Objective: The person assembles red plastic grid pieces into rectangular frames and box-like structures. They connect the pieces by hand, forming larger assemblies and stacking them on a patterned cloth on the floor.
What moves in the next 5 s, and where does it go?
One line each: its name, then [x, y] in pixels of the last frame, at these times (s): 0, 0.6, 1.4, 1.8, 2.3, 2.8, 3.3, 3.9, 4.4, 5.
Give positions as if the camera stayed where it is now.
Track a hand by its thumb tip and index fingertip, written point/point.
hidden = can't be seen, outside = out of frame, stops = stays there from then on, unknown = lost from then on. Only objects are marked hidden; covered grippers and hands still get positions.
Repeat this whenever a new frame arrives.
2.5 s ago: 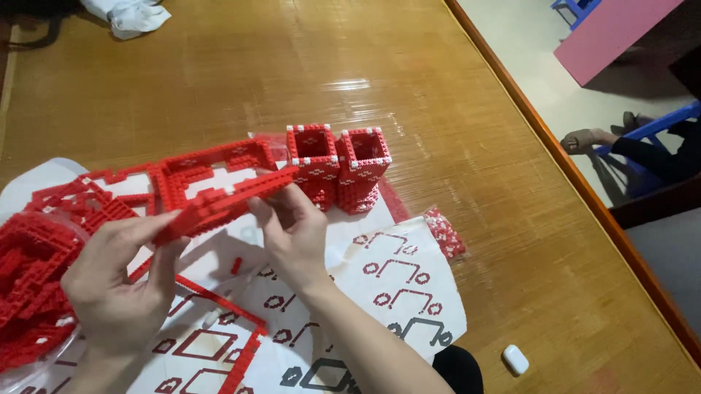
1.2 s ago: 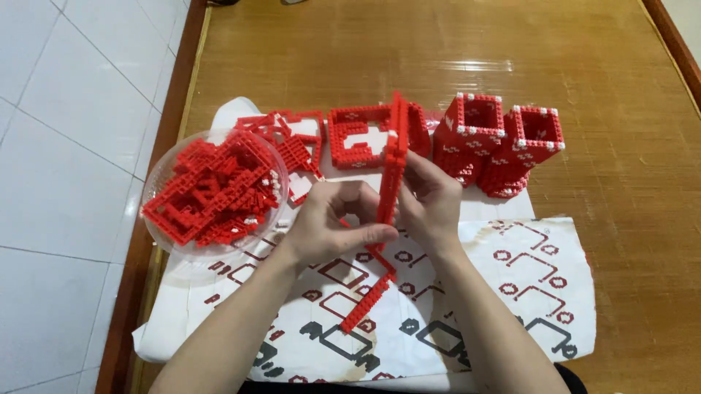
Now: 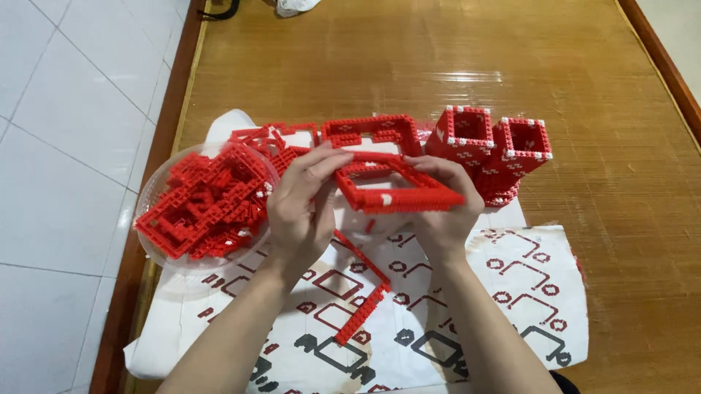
stack of red rectangular brick frames: [394, 184] [401, 163] [373, 145] [343, 150] [374, 150] [379, 147] [379, 143] [376, 149] [379, 150] [385, 151]
left hand: [338, 176]/[350, 161] [354, 183]/[354, 172] [338, 167]/[349, 149] [335, 165]/[345, 148] [345, 171]/[339, 156] [341, 174]/[325, 136] [340, 171]/[324, 125] [330, 175]/[320, 127] [337, 187]/[325, 130] [341, 186]/[329, 136]
right hand: [394, 176]/[418, 166] [410, 170]/[421, 147] [466, 180]/[391, 145] [438, 174]/[400, 144] [431, 189]/[418, 132] [421, 182]/[418, 136] [413, 181]/[427, 130] [391, 193]/[425, 130] [392, 197]/[438, 129] [392, 193]/[441, 127]

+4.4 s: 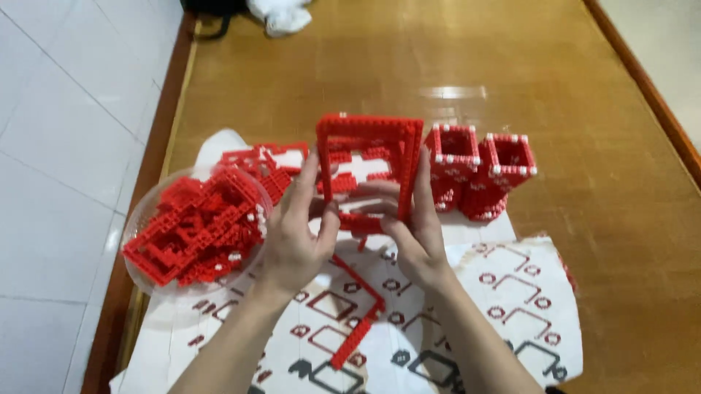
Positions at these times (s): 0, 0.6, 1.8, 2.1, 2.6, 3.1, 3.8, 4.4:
stack of red rectangular brick frames: [368, 172] [374, 172] [369, 182] [368, 179] [366, 184] [369, 183] [379, 206] [362, 204]
left hand: [328, 208]/[314, 154] [331, 207]/[319, 159] [341, 207]/[316, 147] [339, 204]/[319, 145] [342, 209]/[322, 147] [337, 200]/[327, 160] [353, 234]/[341, 198] [352, 232]/[353, 217]
right hand: [383, 217]/[424, 151] [382, 213]/[428, 149] [398, 201]/[408, 161] [401, 201]/[410, 158] [393, 206]/[398, 164] [386, 224]/[385, 199] [413, 222]/[424, 202] [384, 227]/[397, 216]

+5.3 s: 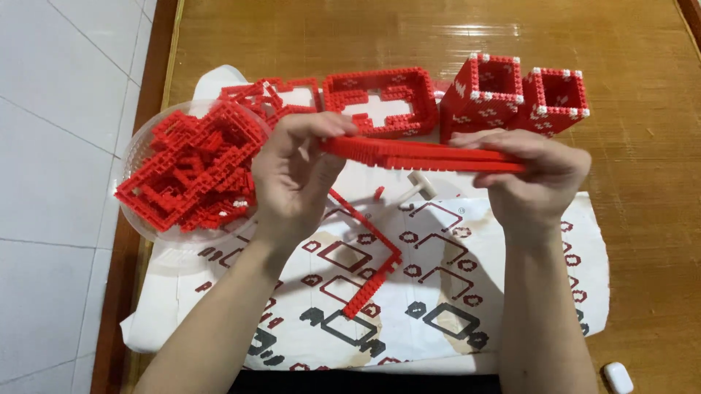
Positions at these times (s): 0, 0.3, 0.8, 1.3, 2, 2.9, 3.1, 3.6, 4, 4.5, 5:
stack of red rectangular brick frames: [425, 155] [436, 160] [430, 154] [417, 165] [420, 162] [396, 157] [393, 157] [390, 148] [390, 149] [403, 146] [401, 148]
left hand: [336, 149]/[338, 133] [343, 147]/[345, 129] [336, 136]/[340, 124] [383, 186]/[381, 160] [386, 187]/[391, 151] [356, 143]/[358, 128] [355, 143]/[354, 118] [353, 136]/[331, 108] [350, 137]/[327, 111] [361, 152]/[344, 127] [359, 148]/[352, 109]
right hand: [477, 184]/[488, 143] [483, 194]/[498, 157] [450, 197]/[472, 157] [426, 194]/[440, 171] [450, 183]/[465, 164] [440, 167]/[433, 123] [435, 155]/[425, 117] [436, 152]/[429, 118] [434, 157]/[422, 116] [454, 136]/[437, 98] [442, 139]/[427, 108]

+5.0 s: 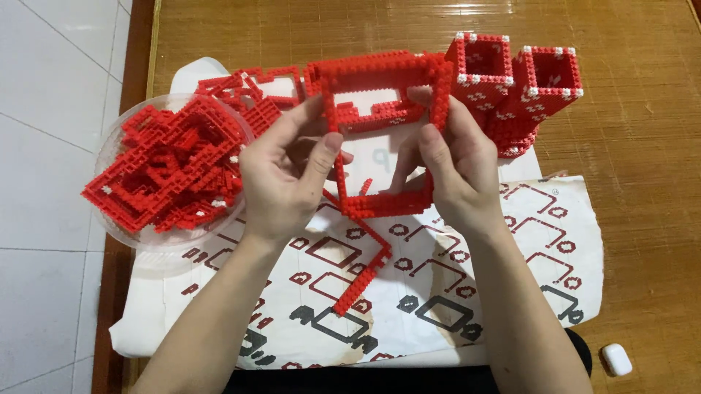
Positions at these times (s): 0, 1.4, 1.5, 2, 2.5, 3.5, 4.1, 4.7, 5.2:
stack of red rectangular brick frames: [383, 137] [384, 154] [382, 157] [413, 159] [414, 136] [437, 157] [436, 161] [395, 155] [385, 134]
left hand: [338, 138]/[330, 97] [360, 182]/[358, 160] [367, 187]/[364, 164] [360, 171]/[357, 145] [394, 201]/[384, 183] [385, 195]/[385, 194] [383, 186]/[403, 190] [409, 232]/[378, 106] [384, 185]/[405, 167]
right hand: [426, 126]/[411, 93] [413, 184]/[427, 152] [397, 191]/[412, 155] [454, 193]/[456, 161] [403, 202]/[436, 89] [508, 89]/[382, 115] [490, 87]/[386, 113] [416, 174]/[420, 82] [455, 132]/[457, 77]

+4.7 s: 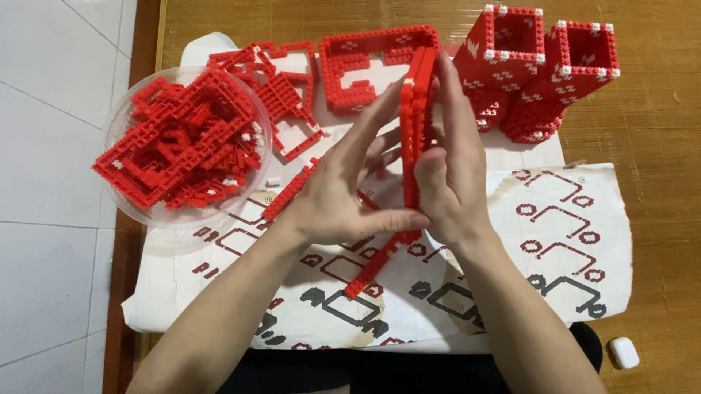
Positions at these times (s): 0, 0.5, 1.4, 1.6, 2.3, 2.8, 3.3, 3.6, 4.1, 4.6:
stack of red rectangular brick frames: [416, 137] [405, 115] [394, 111] [394, 105] [389, 104] [387, 107] [381, 88] [442, 112] [412, 88] [415, 97]
left hand: [427, 218]/[400, 84] [402, 168]/[426, 151] [350, 114]/[312, 38] [362, 117]/[324, 44] [355, 109]/[327, 46] [339, 98]/[339, 63] [323, 109]/[321, 75] [381, 143]/[377, 96] [337, 90]/[316, 46] [308, 88]/[296, 78]
right hand: [441, 156]/[446, 59] [482, 113]/[486, 54] [444, 119]/[426, 108] [447, 110]/[427, 94] [431, 113]/[421, 81] [429, 117]/[415, 100] [440, 129]/[450, 95] [516, 89]/[536, 65] [510, 104]/[470, 109] [505, 118]/[467, 95]

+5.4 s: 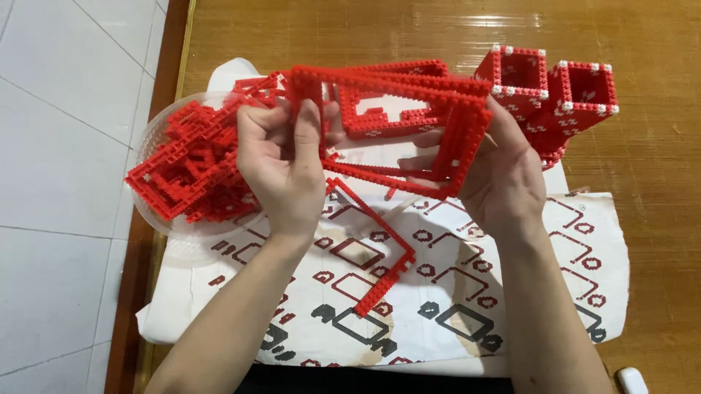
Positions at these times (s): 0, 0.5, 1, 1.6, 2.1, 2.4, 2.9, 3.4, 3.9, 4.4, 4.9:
stack of red rectangular brick frames: [389, 129] [408, 115] [412, 117] [422, 142] [430, 154] [436, 143] [505, 89] [419, 141] [413, 148] [427, 131] [437, 124]
bent red brick strip (partial frame): [392, 233] [392, 233] [392, 233] [392, 233] [392, 233] [392, 233] [398, 241] [443, 99] [435, 104] hidden hidden
left hand: [306, 107]/[292, 126] [326, 114]/[311, 95] [329, 125]/[324, 92] [340, 126]/[331, 84] [339, 115]/[350, 110] [343, 123]/[352, 95] [358, 215]/[351, 217] [391, 95]/[397, 73] [394, 98]/[405, 82] [365, 114]/[375, 76] [373, 127]/[372, 72]
right hand: [494, 154]/[463, 96] [483, 128]/[474, 88] [476, 138]/[469, 111] [503, 139]/[513, 72] [510, 131]/[498, 123] [511, 127]/[508, 80] [552, 103]/[555, 79] [501, 145]/[498, 77] [498, 148]/[490, 107] [496, 119]/[503, 77] [514, 115]/[516, 77]

